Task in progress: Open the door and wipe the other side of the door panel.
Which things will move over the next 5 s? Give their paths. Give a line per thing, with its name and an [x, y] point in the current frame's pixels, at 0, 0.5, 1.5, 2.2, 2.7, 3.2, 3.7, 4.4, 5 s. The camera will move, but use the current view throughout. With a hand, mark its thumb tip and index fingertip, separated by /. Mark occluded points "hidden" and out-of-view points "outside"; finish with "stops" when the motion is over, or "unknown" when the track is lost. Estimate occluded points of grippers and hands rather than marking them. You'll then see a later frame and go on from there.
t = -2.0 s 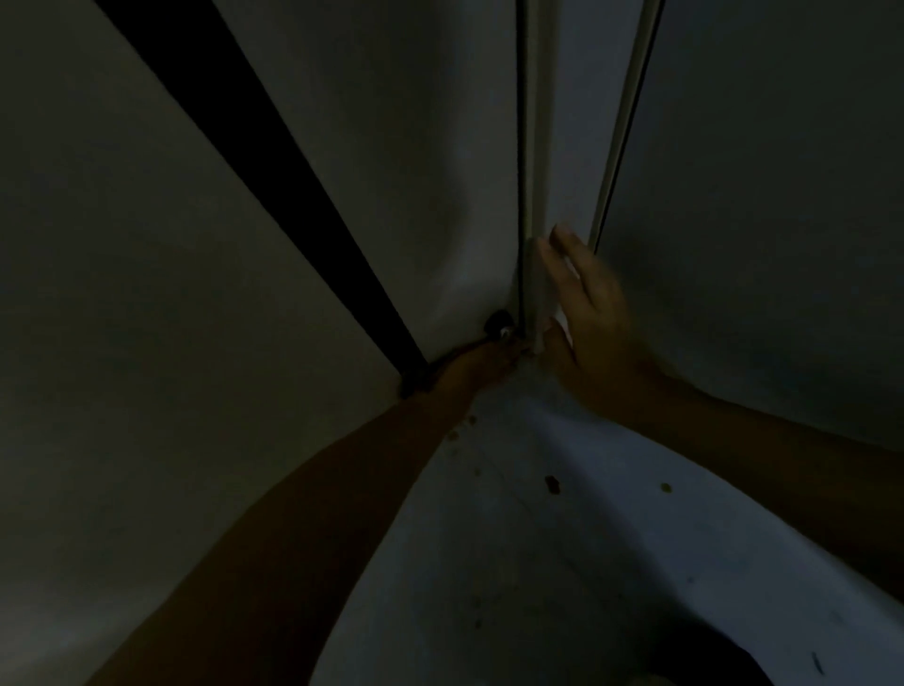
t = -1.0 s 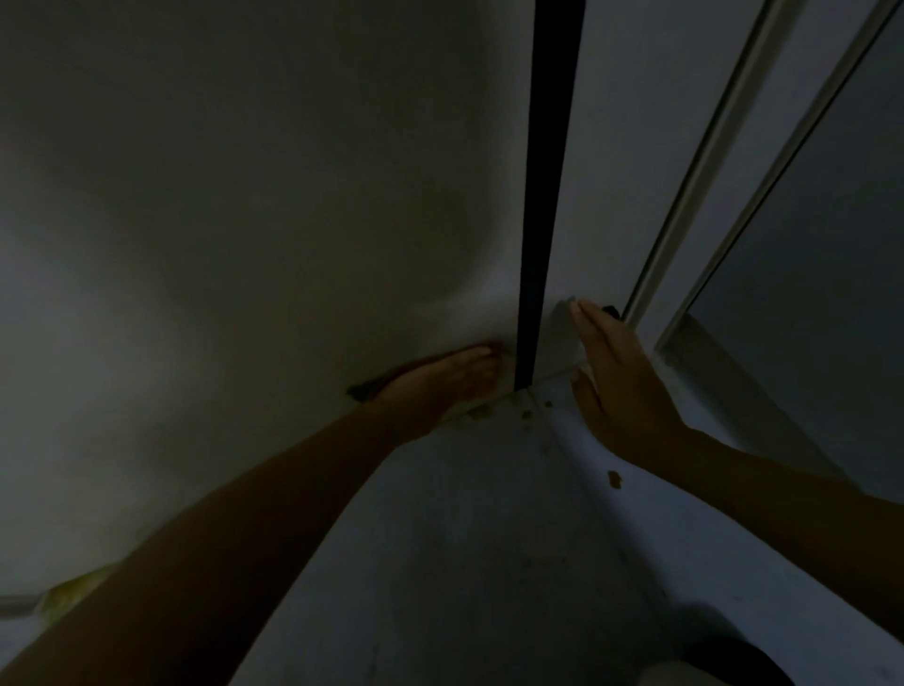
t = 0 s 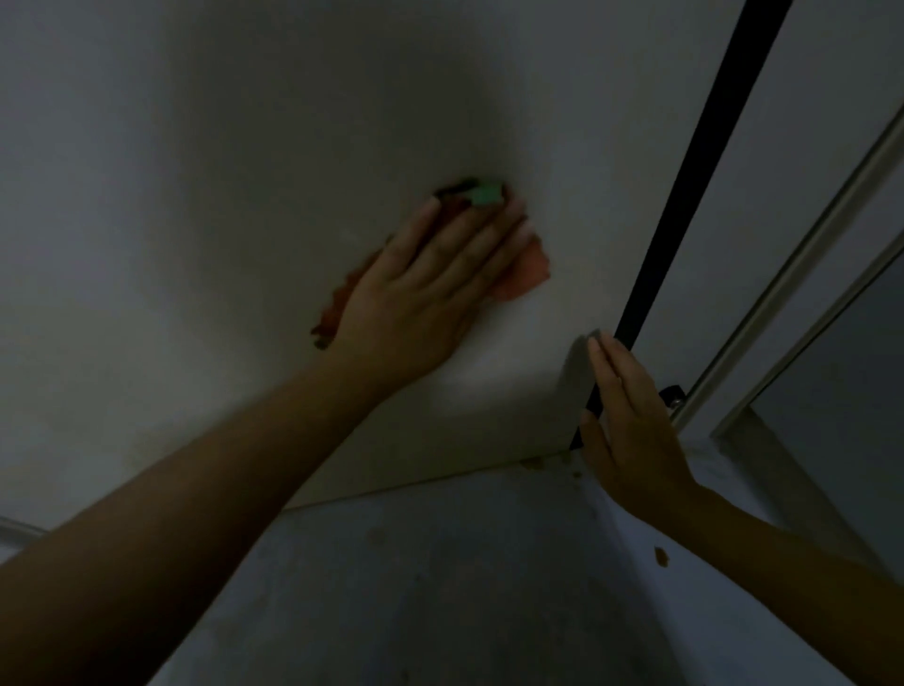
orange-red towel: [441, 262] [427, 278] [564, 339] [529, 392] [417, 449] [394, 439] [369, 428] [296, 361] [311, 393]
left hand: [475, 270]/[511, 209] [458, 293]/[492, 235] [587, 356]/[648, 317] [556, 439]/[607, 411] [434, 486]/[462, 473] unknown
right hand: [585, 408]/[592, 341] [588, 393]/[605, 328] [655, 387]/[660, 322] [662, 387]/[666, 326] [628, 408]/[614, 350] [611, 418]/[594, 360] [510, 420]/[466, 376] [466, 411]/[413, 376] [503, 371]/[460, 339]

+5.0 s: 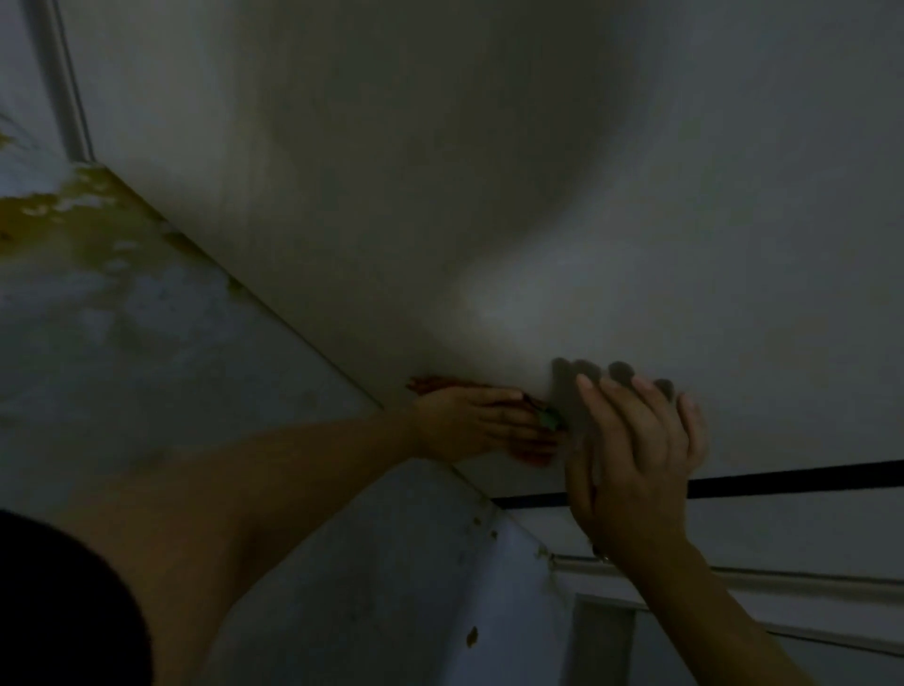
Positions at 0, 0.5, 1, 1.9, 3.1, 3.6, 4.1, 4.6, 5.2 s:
orange-red towel: [439, 267] [415, 289] [501, 246] [501, 113] outside outside outside outside outside
right hand: [585, 423]/[595, 370] [576, 436]/[585, 379] [583, 422]/[589, 353] [577, 342]/[601, 266] outside outside outside outside outside

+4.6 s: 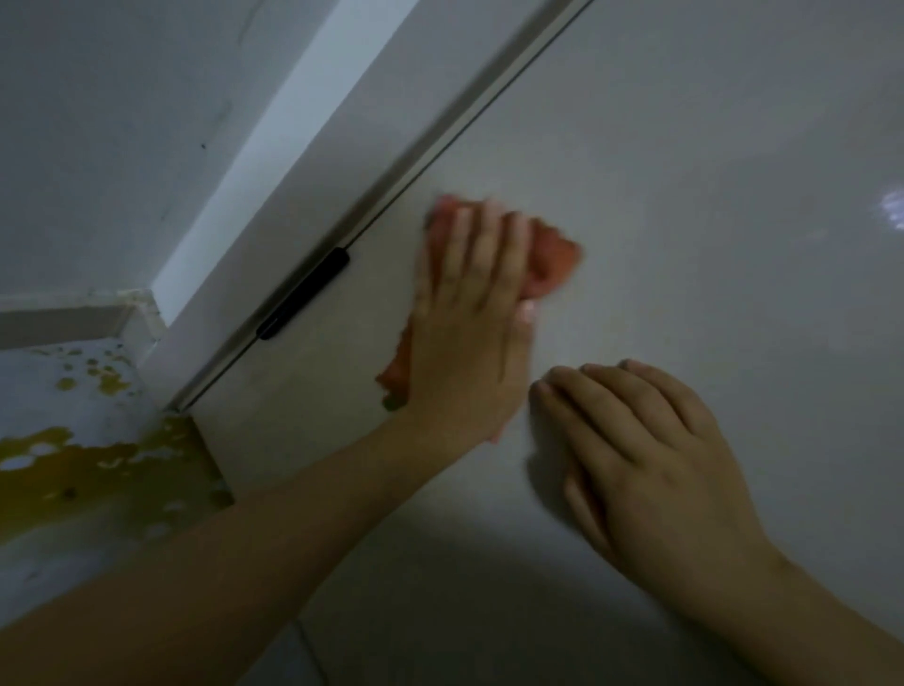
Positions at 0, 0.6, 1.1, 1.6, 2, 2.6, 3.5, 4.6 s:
orange-red towel: [480, 297] [410, 375] [313, 394] [266, 413] [257, 424] [280, 481] [305, 490] [449, 557]
left hand: [518, 282]/[495, 209] [438, 368]/[418, 306] [316, 378]/[281, 342] [251, 394]/[219, 373] [239, 401]/[207, 385] [250, 454]/[219, 448] [282, 456]/[250, 445] [493, 582]/[519, 535]
right hand: [574, 446]/[555, 381] [524, 440]/[504, 378] [448, 449]/[417, 392] [451, 463]/[421, 408] [447, 464]/[420, 409] [438, 465]/[403, 401] [487, 536]/[453, 468] [614, 583]/[582, 515]

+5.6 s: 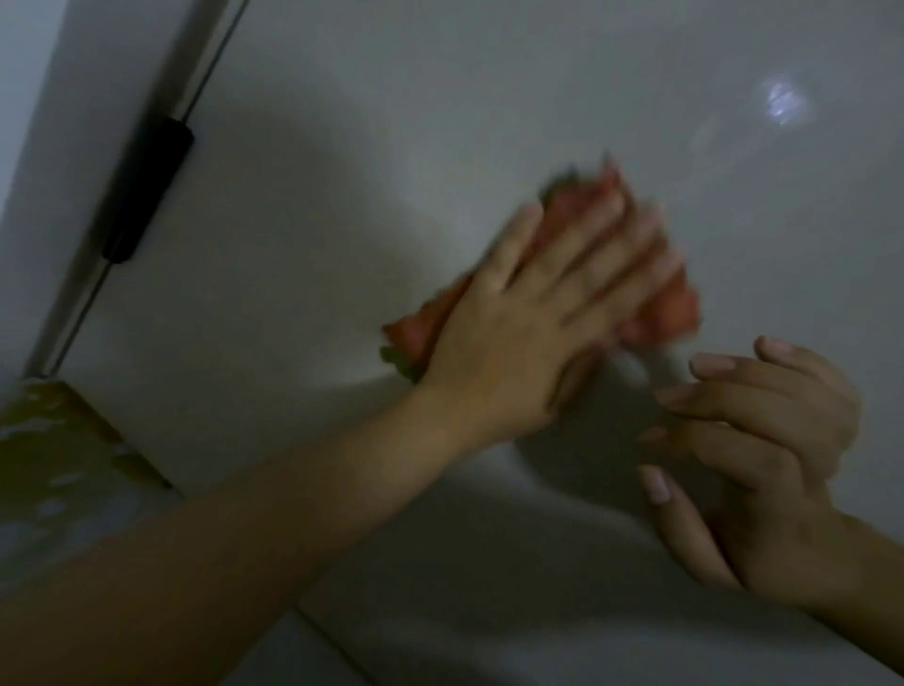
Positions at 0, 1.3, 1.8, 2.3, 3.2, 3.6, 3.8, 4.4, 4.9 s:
orange-red towel: [558, 283] [247, 490] [253, 496] [261, 505] [281, 541] [300, 535] [310, 532] [341, 522] [445, 601]
left hand: [607, 326]/[650, 248] [204, 464]/[166, 464] unknown
right hand: [647, 435]/[649, 409] [428, 407]/[404, 361] unknown

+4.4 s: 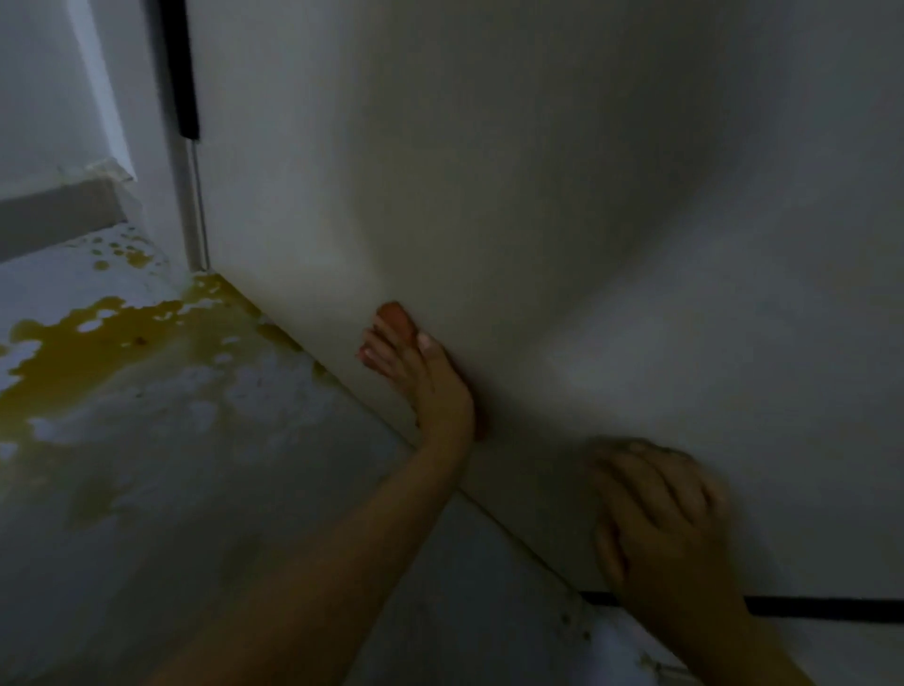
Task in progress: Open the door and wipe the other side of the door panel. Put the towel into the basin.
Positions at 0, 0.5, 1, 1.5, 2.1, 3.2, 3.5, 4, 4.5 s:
orange-red towel: [420, 361] [517, 423] [462, 477] [424, 548] [395, 536] hidden hidden hidden hidden
left hand: [419, 333]/[378, 318] [557, 449]/[572, 408] [475, 508]/[484, 508] [441, 546]/[468, 543] [413, 525]/[461, 511] unknown
right hand: [604, 500]/[588, 462] [661, 535]/[645, 498] [629, 535]/[616, 496] [594, 547]/[578, 517] [489, 542]/[479, 511] unknown

